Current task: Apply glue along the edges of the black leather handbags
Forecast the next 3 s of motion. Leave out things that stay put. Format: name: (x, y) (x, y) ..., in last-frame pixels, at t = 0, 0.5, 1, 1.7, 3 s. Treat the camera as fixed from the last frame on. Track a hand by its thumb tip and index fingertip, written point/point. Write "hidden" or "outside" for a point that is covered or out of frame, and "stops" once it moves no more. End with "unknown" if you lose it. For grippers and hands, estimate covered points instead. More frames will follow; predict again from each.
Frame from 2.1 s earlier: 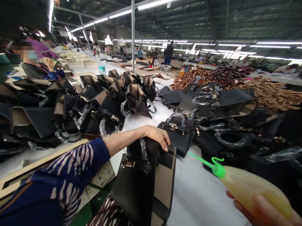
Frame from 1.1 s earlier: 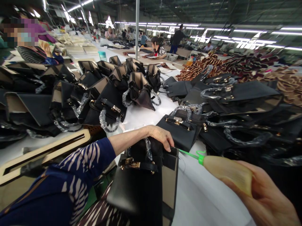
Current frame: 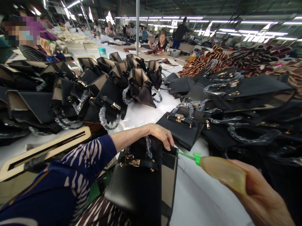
glue squeeze bottle with green nozzle: (222, 172) (221, 170) (224, 175) (228, 182) (221, 199)

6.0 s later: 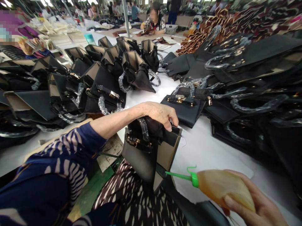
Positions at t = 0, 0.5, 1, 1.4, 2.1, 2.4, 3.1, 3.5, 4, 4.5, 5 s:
glue squeeze bottle with green nozzle: (227, 175) (237, 170) (219, 155) (209, 143) (205, 142) (205, 143) (203, 147) (203, 149) (204, 147) (206, 153) (204, 153)
black leather handbag with tan sides: (150, 151) (159, 116) (150, 127) (152, 125) (150, 130) (150, 132) (150, 135) (149, 136) (148, 137) (147, 144) (147, 146)
left hand: (170, 130)/(172, 133) (182, 96)/(184, 99) (176, 121)/(181, 118) (175, 116)/(182, 110) (174, 120)/(181, 115) (173, 122)/(180, 116) (173, 125)/(178, 119) (173, 125)/(179, 119) (172, 127)/(178, 121) (167, 135)/(173, 129) (165, 137)/(171, 131)

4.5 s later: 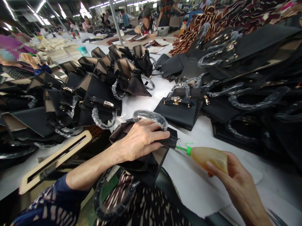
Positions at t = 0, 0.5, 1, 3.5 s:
glue squeeze bottle with green nozzle: (208, 158) (205, 158) (204, 159) (208, 176)
right hand: (208, 160)/(211, 155) (204, 163)/(208, 150) (203, 163)/(208, 158) (206, 173)/(209, 170)

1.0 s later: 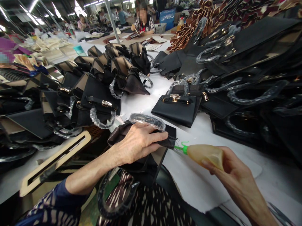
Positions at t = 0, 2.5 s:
glue squeeze bottle with green nozzle: (204, 156) (208, 171)
right hand: (203, 159)/(208, 154) (206, 169)/(209, 166)

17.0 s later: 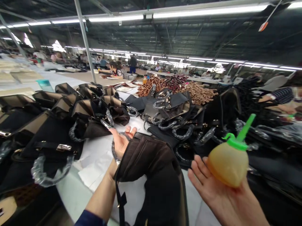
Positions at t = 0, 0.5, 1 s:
glue squeeze bottle with green nozzle: (228, 163) (212, 150) (197, 154)
black leather handbag with tan sides: (153, 179) (150, 178) (139, 189)
left hand: (114, 126)/(128, 129) (107, 131)/(125, 136) (118, 142)/(119, 138)
right hand: (232, 163)/(207, 157) (213, 151)/(197, 149) (200, 153)/(181, 154)

